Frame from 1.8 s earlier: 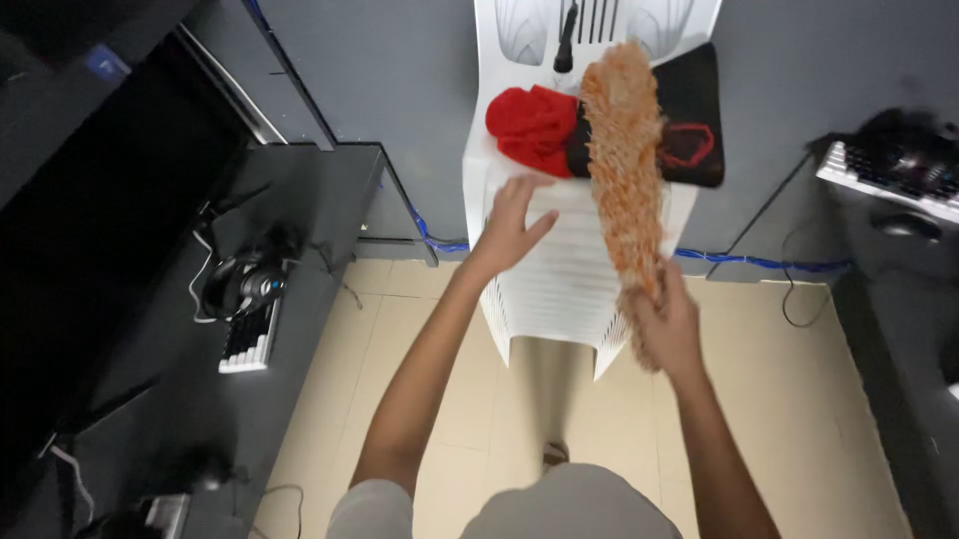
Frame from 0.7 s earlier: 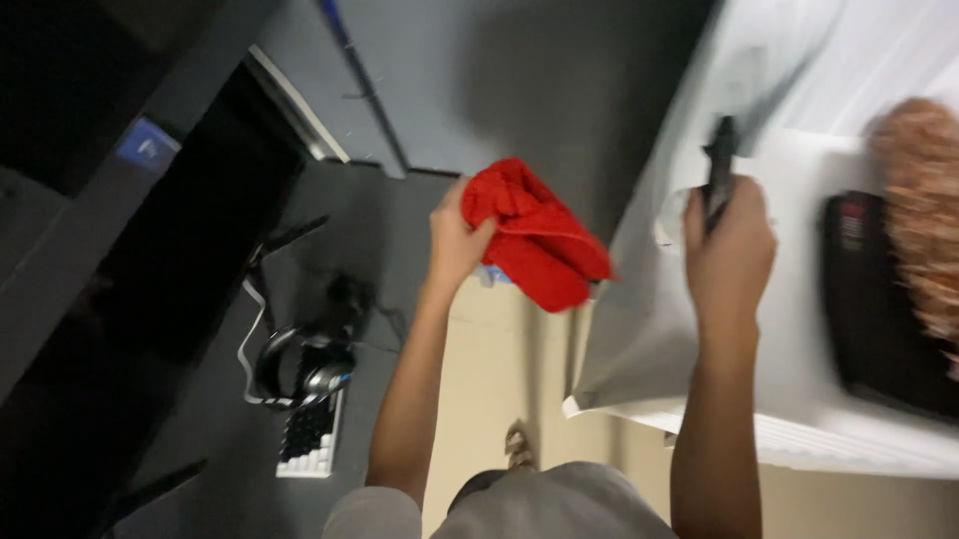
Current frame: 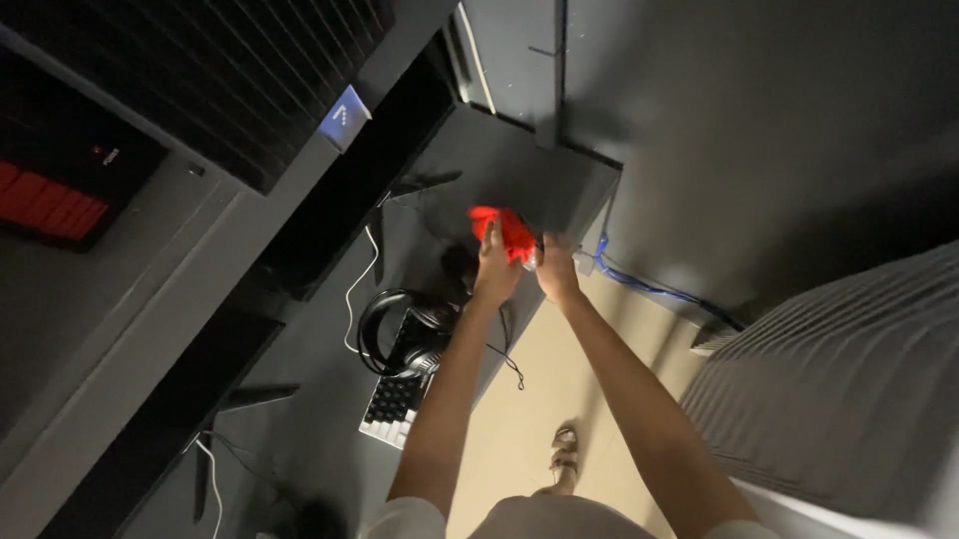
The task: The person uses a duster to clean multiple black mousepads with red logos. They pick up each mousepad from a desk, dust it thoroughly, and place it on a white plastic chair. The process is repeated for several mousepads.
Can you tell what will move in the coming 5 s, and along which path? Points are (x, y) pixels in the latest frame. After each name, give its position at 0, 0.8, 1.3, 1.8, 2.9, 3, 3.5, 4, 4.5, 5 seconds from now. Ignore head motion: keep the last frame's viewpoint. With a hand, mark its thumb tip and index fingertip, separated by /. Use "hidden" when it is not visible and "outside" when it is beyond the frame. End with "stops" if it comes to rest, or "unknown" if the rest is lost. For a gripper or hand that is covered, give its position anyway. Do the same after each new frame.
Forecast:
orange fluffy duster: outside outside outside outside outside outside (855, 311) outside outside outside
red cloth: (505, 232) (505, 213) (505, 213) (505, 213) (505, 213) (505, 213) (505, 213) (505, 213) hidden hidden
clear spray bottle with black nozzle: (533, 258) (514, 259) (615, 227) (615, 227) (615, 227) (615, 227) (615, 227) (615, 227) hidden hidden
stack of black mousepads with red logos: outside outside outside outside outside outside (887, 179) outside hidden hidden
left hand: (523, 257)/(499, 218) (524, 283)/(509, 252) (844, 358)/(858, 337) (836, 265)/(784, 244) (885, 247)/(852, 233) (913, 239)/(893, 236) (774, 118)/(733, 103) (833, 220)/(821, 180) outside outside
right hand: (535, 246)/(542, 237) (525, 289)/(533, 250) outside outside outside outside (851, 372)/(856, 379) outside outside outside

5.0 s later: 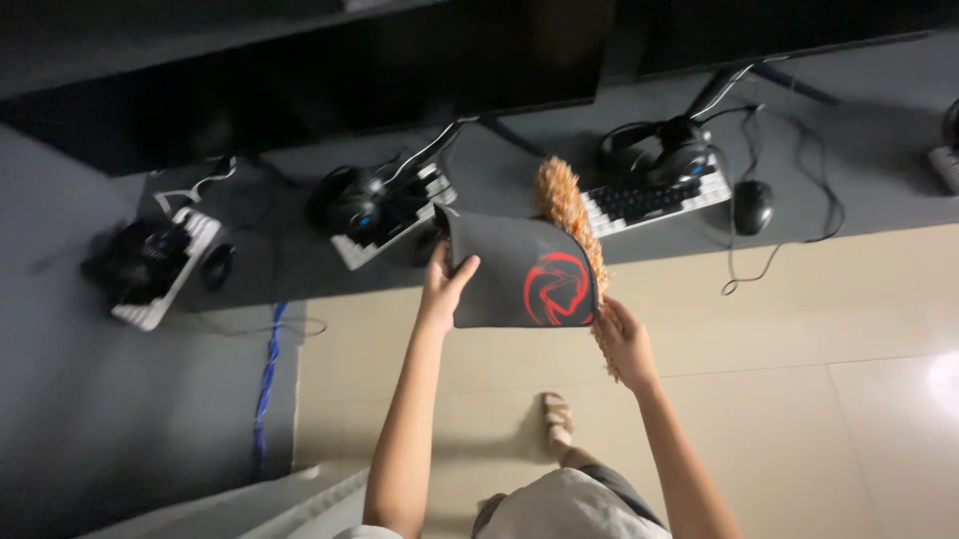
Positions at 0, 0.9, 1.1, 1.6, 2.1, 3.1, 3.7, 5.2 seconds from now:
orange fluffy duster: (577, 232) (549, 258) (549, 252) (557, 275) (494, 290) (330, 363) (369, 294) (305, 396)
stack of black mousepads with red logos: (518, 271) (501, 243) (498, 239) (506, 256) stops
black mousepad with red logo: hidden hidden hidden (503, 258) (450, 281) (346, 340) (304, 362) (189, 411)
left hand: (475, 258)/(468, 246) (467, 275)/(450, 258) (469, 293)/(456, 283) (486, 301)/(475, 298) (419, 293)/(439, 271) (283, 353)/(312, 327) (234, 335)/(252, 322) (126, 357)/(145, 384)
right hand: (601, 317)/(596, 302) (583, 324)/(583, 302) (583, 319)/(584, 299) (577, 331)/(584, 323) (531, 347)/(529, 334) (421, 397)/(415, 377) (410, 383)/(414, 374) (335, 449)/(343, 453)

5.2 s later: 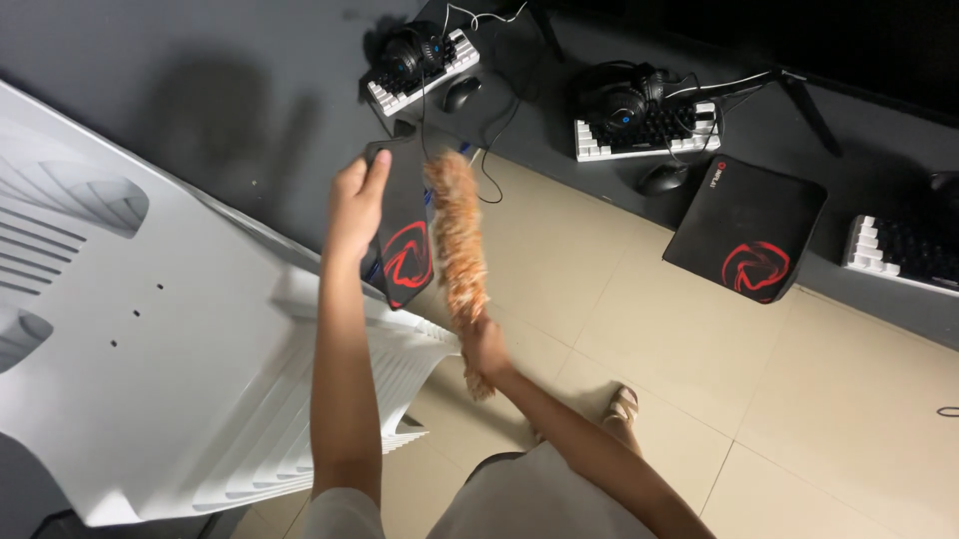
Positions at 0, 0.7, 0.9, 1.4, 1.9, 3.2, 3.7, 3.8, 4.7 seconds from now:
orange fluffy duster: (462, 262) (459, 191) (508, 225) (522, 197) (490, 185) (452, 218) (592, 161) (618, 148) (485, 298)
black mousepad with red logo: (402, 222) (407, 207) (435, 196) (443, 186) (430, 194) (399, 192) (424, 200) (414, 219) (249, 322)
left hand: (383, 153)/(381, 183) (387, 143)/(406, 128) (386, 138)/(409, 118) (387, 121)/(409, 107) (412, 106)/(419, 116) (390, 153)/(400, 141) (386, 147)/(386, 133) (386, 145)/(387, 129) (128, 351)/(99, 354)
right hand: (464, 318)/(466, 326) (479, 296)/(481, 289) (486, 292)/(484, 297) (511, 291)/(504, 301) (481, 295)/(478, 307) (481, 325)/(473, 349) (552, 279)/(544, 286) (536, 307)/(531, 280) (500, 333)/(503, 345)

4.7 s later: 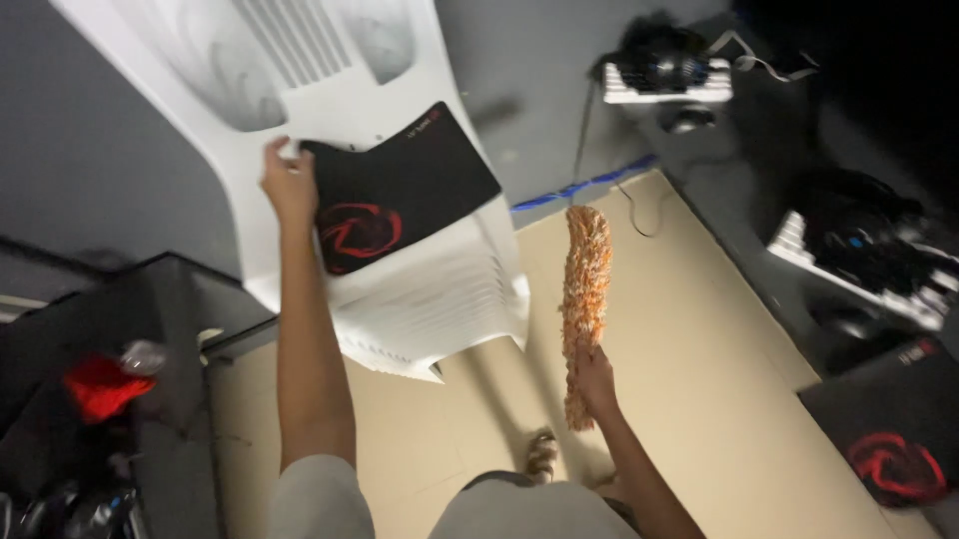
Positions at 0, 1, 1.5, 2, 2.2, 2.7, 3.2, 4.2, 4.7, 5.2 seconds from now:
orange fluffy duster: (586, 307) (726, 337) (797, 473) (795, 473) (793, 474) (749, 325) (727, 280) (691, 263) (628, 229) (588, 230)
black mousepad with red logo: (397, 192) (376, 158) stops
black mousepad with red logo: hidden hidden (798, 368) (798, 364) (788, 362) (749, 322) (690, 262) (633, 182) (625, 178) (642, 151)
left hand: (304, 152)/(285, 140) (707, 299)/(716, 299) (731, 371)/(719, 354) (722, 352)/(716, 357) (723, 358)/(719, 360) (767, 286)/(768, 277) (699, 218)/(715, 209) (637, 123)/(636, 108) (650, 106)/(657, 91) (641, 97)/(655, 82)
right hand: (579, 344)/(572, 356) (705, 391)/(697, 393) (764, 516)/(764, 523) (759, 524)/(762, 537) (759, 526)/(762, 537) (704, 424)/(686, 433) (671, 337)/(661, 349) (610, 330)/(590, 330) (562, 295)/(551, 298) (540, 309)/(526, 322)

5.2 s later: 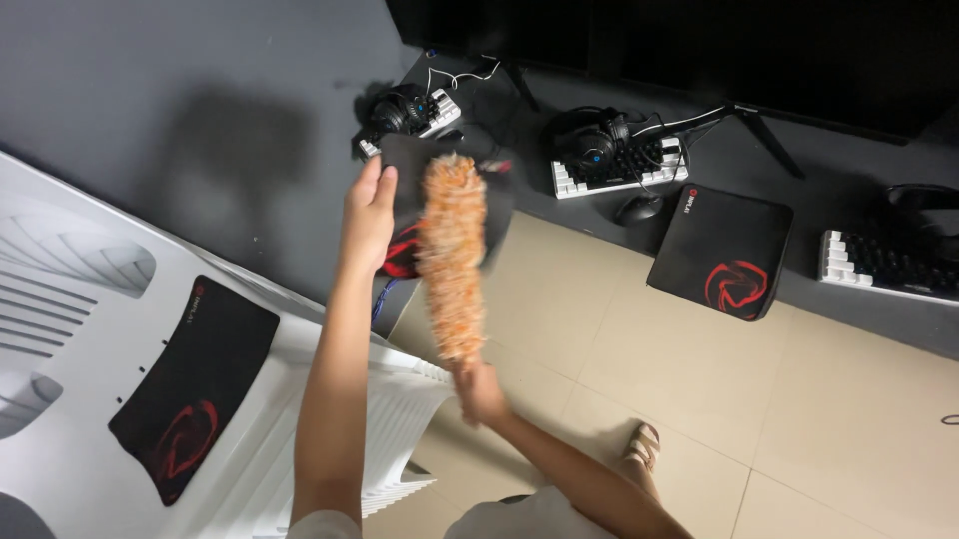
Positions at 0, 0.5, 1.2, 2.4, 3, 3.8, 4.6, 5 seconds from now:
orange fluffy duster: (454, 273) (466, 253) (517, 252) (548, 256) (585, 318) (462, 212) (437, 328) (478, 302)
black mousepad with red logo: (427, 205) (429, 241) (416, 245) (438, 190) (443, 218) (386, 218) (239, 358) (200, 366)
left hand: (393, 171)/(396, 152) (412, 183)/(413, 177) (403, 193)/(397, 185) (392, 153)/(397, 136) (413, 171)/(409, 167) (358, 188)/(353, 187) (152, 395)/(104, 405) (339, 289)/(336, 277)
right hand: (467, 362)/(466, 380) (466, 342)/(465, 350) (502, 318)/(499, 339) (563, 337)/(554, 346) (577, 338)/(577, 355) (467, 328)/(463, 346) (462, 363)/(462, 370) (498, 341)/(497, 353)

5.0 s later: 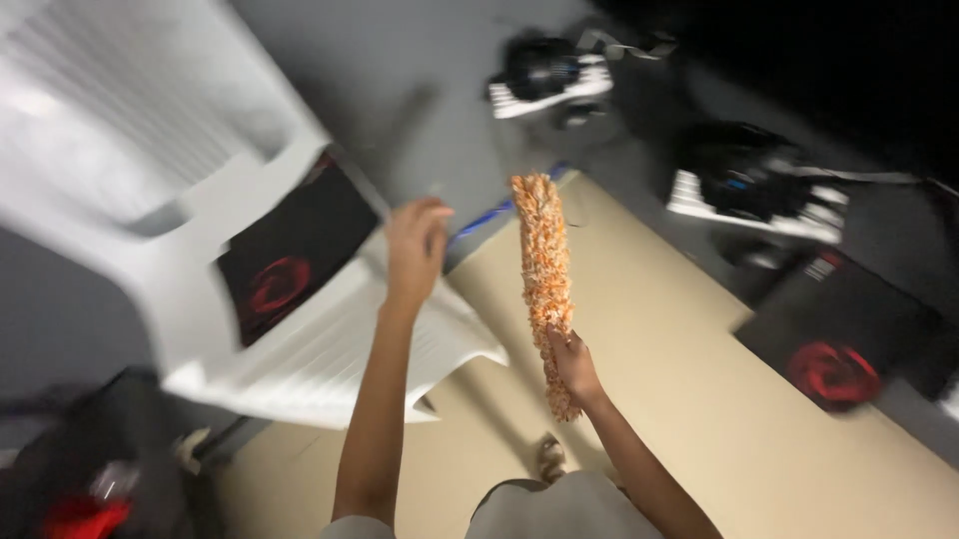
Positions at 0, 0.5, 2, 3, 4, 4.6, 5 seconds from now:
orange fluffy duster: (547, 284) (740, 353) (693, 250) (503, 245) (566, 247) (550, 285) (549, 177)
black mousepad with red logo: hidden (782, 325) (659, 248) (546, 223) (492, 169) (520, 183) (528, 163)
left hand: (435, 221)/(437, 209) (689, 325)/(695, 322) (641, 220)/(651, 204) (496, 195)/(529, 184) (449, 140)/(485, 132) (502, 117)/(503, 125) (525, 118)/(533, 111)
right hand: (553, 328)/(546, 339) (727, 401)/(720, 405) (689, 356)/(671, 366) (529, 344)/(533, 338) (533, 307)/(528, 295) (528, 320)/(526, 327) (518, 291)/(514, 299)

